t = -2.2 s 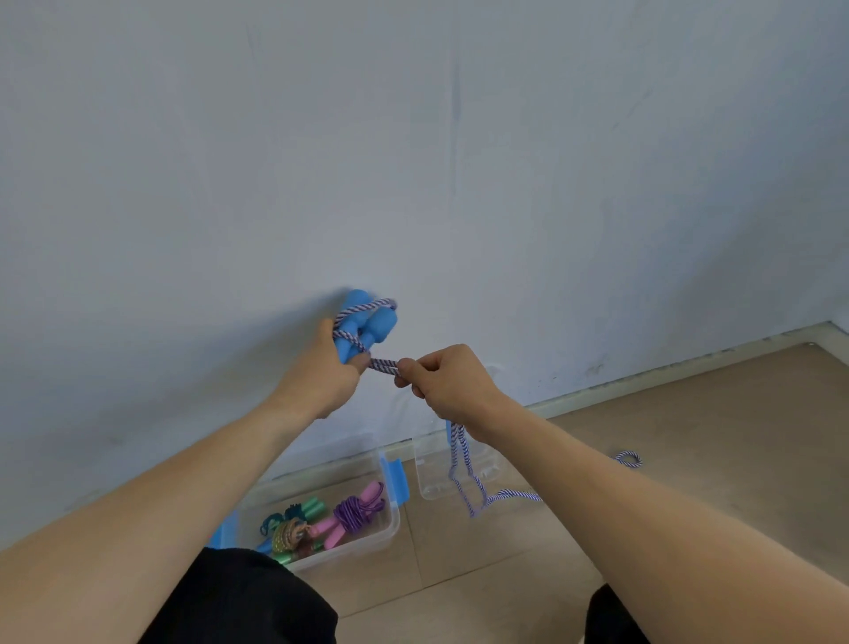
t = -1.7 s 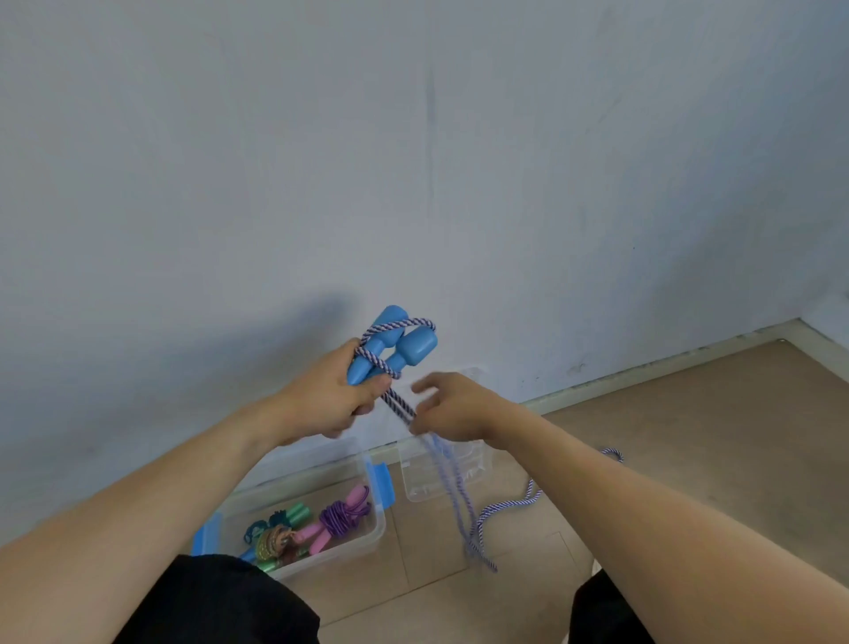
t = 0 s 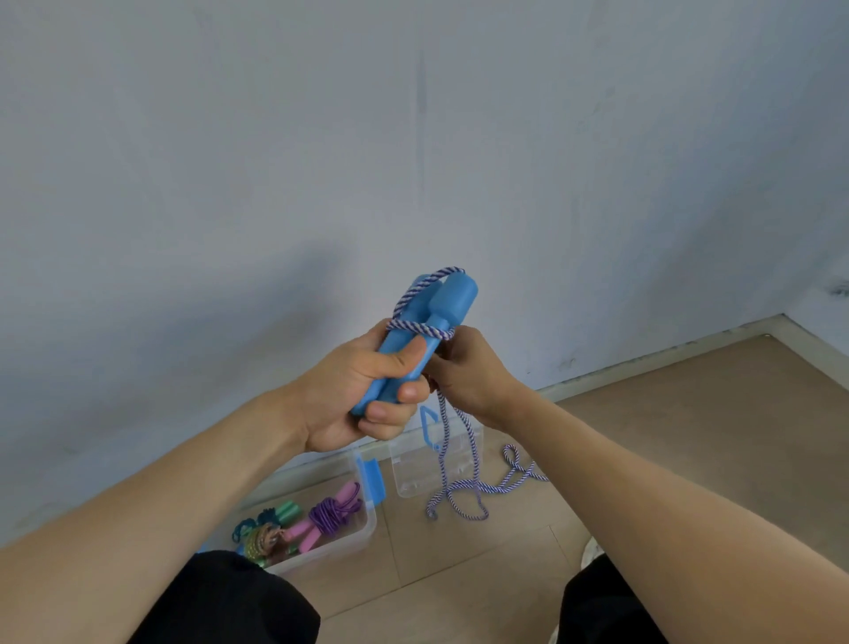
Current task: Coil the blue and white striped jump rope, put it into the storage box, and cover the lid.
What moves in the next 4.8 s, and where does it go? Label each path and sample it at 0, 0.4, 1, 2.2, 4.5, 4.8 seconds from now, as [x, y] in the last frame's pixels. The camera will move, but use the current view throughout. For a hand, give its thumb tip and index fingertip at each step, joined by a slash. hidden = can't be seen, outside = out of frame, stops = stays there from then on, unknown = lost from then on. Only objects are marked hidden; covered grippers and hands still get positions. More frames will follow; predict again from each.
blue-handled striped jump rope: [414, 336] [462, 345] [394, 329] [468, 470] [455, 475] [427, 431]
left hand: [431, 343]/[438, 343] [484, 361]/[475, 347] [408, 334]/[401, 333] [491, 448]/[443, 502] [469, 439]/[433, 507] [437, 393]/[413, 460]
right hand: [415, 350]/[412, 363] [419, 427]/[414, 417] [413, 342]/[405, 357] [456, 404]/[456, 401] [478, 405]/[518, 413] [504, 394]/[502, 384]

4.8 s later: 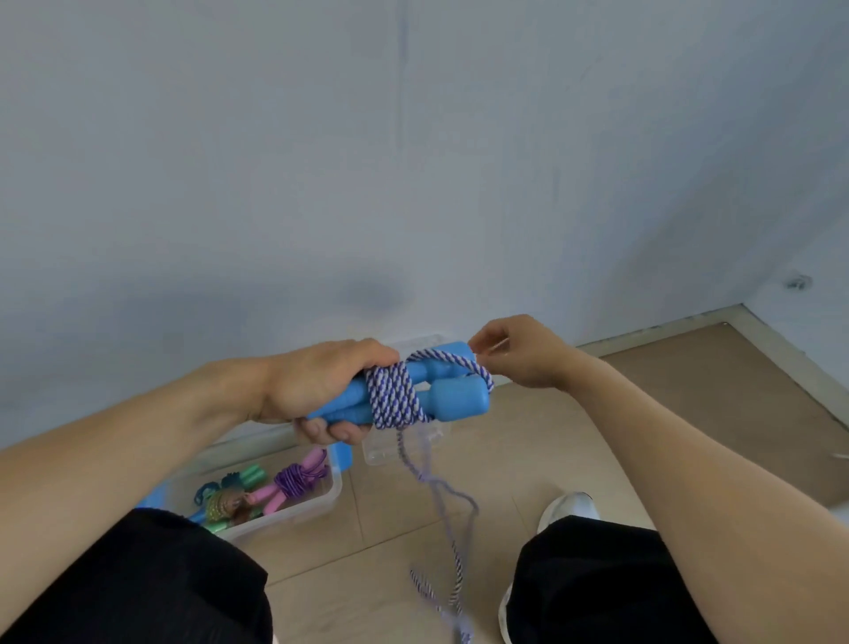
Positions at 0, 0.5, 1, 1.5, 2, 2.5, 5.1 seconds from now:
blue-handled striped jump rope: [394, 394] [382, 348] [386, 360] [391, 325] [349, 301] [392, 372] [382, 398]
left hand: [405, 356]/[376, 420] [384, 320]/[396, 392] [399, 334]/[400, 421] [384, 289]/[386, 346] [319, 298]/[339, 325] [371, 319]/[362, 355] [418, 361]/[416, 442]
right hand: [473, 363]/[471, 353] [398, 353]/[400, 349] [401, 354]/[388, 350] [399, 347]/[405, 350] [386, 321]/[387, 365] [423, 310]/[446, 340] [393, 348]/[405, 369]

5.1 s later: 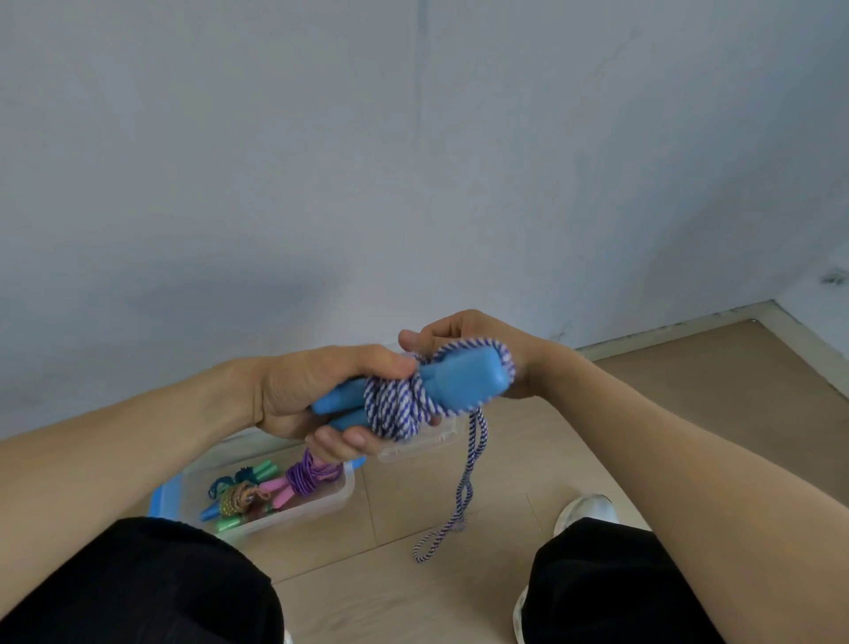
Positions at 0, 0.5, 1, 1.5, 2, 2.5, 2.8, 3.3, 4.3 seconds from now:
blue-handled striped jump rope: [398, 402] [373, 318] [356, 363] [398, 436] [389, 301] [360, 325] [387, 424] [407, 405] [370, 313]
left hand: [437, 366]/[434, 449] [376, 293]/[375, 339] [376, 361]/[339, 367] [431, 382]/[394, 454] [370, 263]/[386, 324] [350, 283]/[342, 326] [402, 368]/[381, 418] [423, 337]/[388, 427] [350, 278]/[360, 318]
right hand: [409, 349]/[421, 371] [390, 338]/[412, 369] [375, 361]/[423, 390] [403, 357]/[450, 373] [397, 338]/[397, 370] [376, 374]/[391, 397] [376, 407]/[394, 398] [426, 349]/[424, 361] [415, 346]/[430, 365]

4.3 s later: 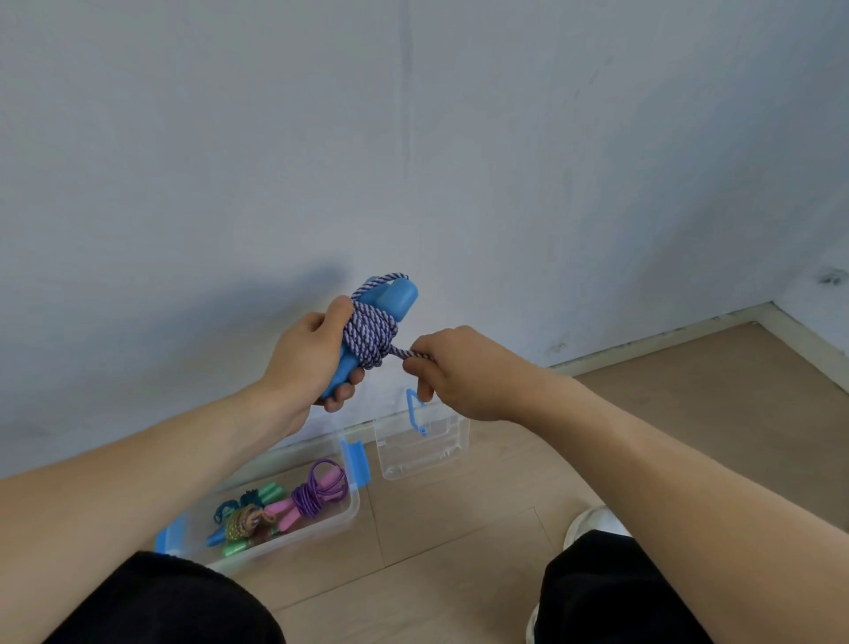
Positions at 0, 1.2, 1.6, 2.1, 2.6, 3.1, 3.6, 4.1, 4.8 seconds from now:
blue-handled striped jump rope: [367, 332] [396, 338] [387, 362] [372, 348] [377, 340] [387, 360] [395, 373] [395, 357] [381, 357]
left hand: [347, 299]/[358, 338] [414, 328]/[389, 321] [413, 362]/[404, 372] [394, 331]/[388, 346] [406, 340]/[379, 330] [413, 386]/[396, 344] [414, 392]/[394, 377] [414, 368]/[384, 367] [392, 380]/[375, 349]
right hand: [412, 363]/[429, 381] [422, 288]/[421, 307] [416, 344]/[418, 347] [424, 313]/[428, 326] [435, 314]/[425, 302] [416, 357]/[425, 331] [433, 358]/[431, 351] [435, 323]/[416, 322] [414, 349]/[418, 349]

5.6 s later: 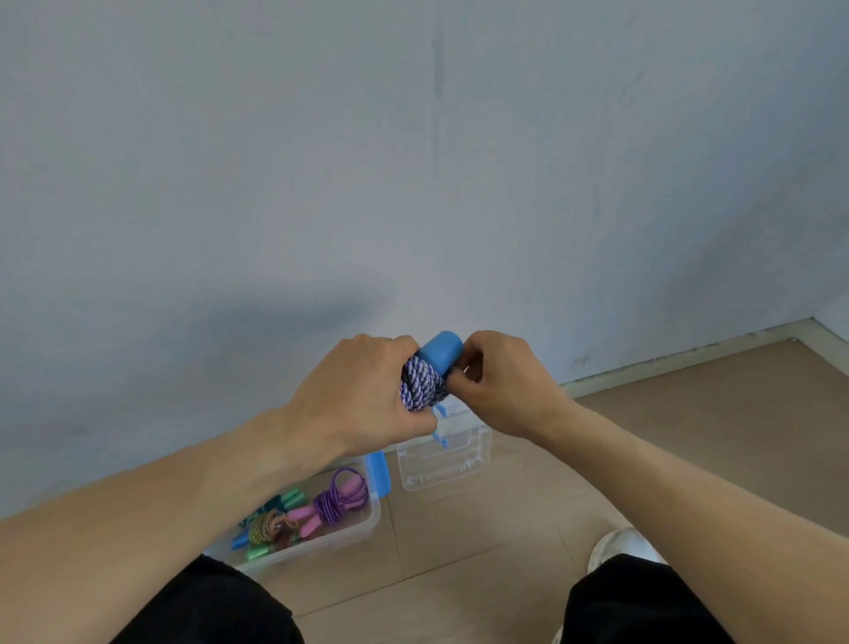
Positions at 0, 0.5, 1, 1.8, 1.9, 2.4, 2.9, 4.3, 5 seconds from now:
blue-handled striped jump rope: [419, 382] [419, 392] [392, 417] [410, 348] [413, 363] [316, 437] [299, 476] [302, 492] [302, 492]
clear plastic lid with blue handle: [443, 433] [443, 433] [443, 433] [443, 433] [443, 433] [443, 433] [443, 433] [474, 591] [499, 483]
left hand: [426, 410]/[408, 381] [425, 385]/[441, 338] [414, 394]/[415, 388] [450, 358]/[414, 343] [444, 368]/[403, 356] [316, 449]/[322, 407] [249, 536]/[210, 508] [441, 568]/[430, 580] [421, 503]/[426, 521]
right hand: [451, 369]/[465, 374] [450, 351]/[458, 354] [436, 359]/[439, 368] [447, 318]/[451, 337] [445, 333]/[446, 359] [348, 386]/[357, 390] [335, 477]/[336, 468] [476, 533]/[478, 502] [497, 482]/[505, 464]

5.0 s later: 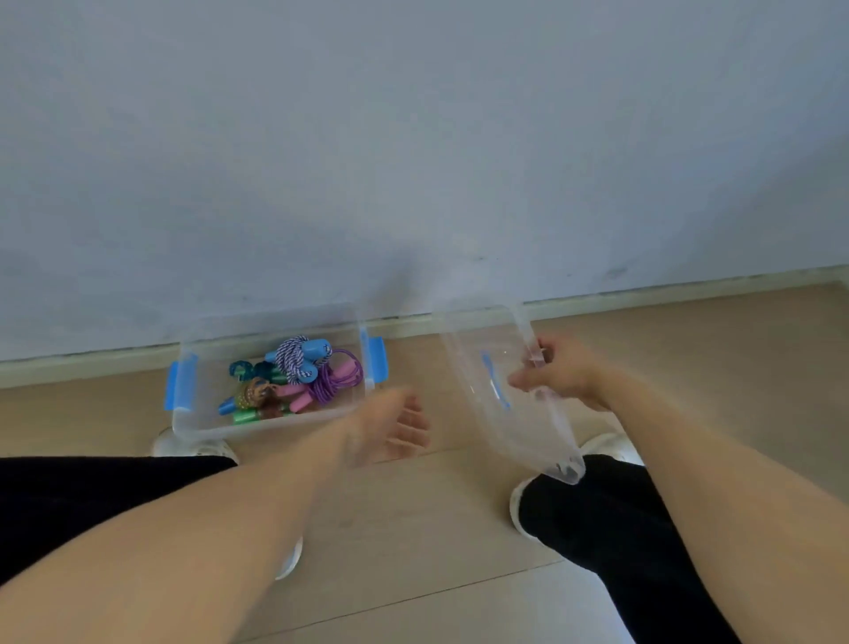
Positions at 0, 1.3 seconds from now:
clear plastic lid with blue handle: [508, 388] [288, 396]
left hand: [421, 396]/[425, 414] [202, 437]/[191, 457]
right hand: [510, 387]/[521, 370] [376, 399]/[378, 425]

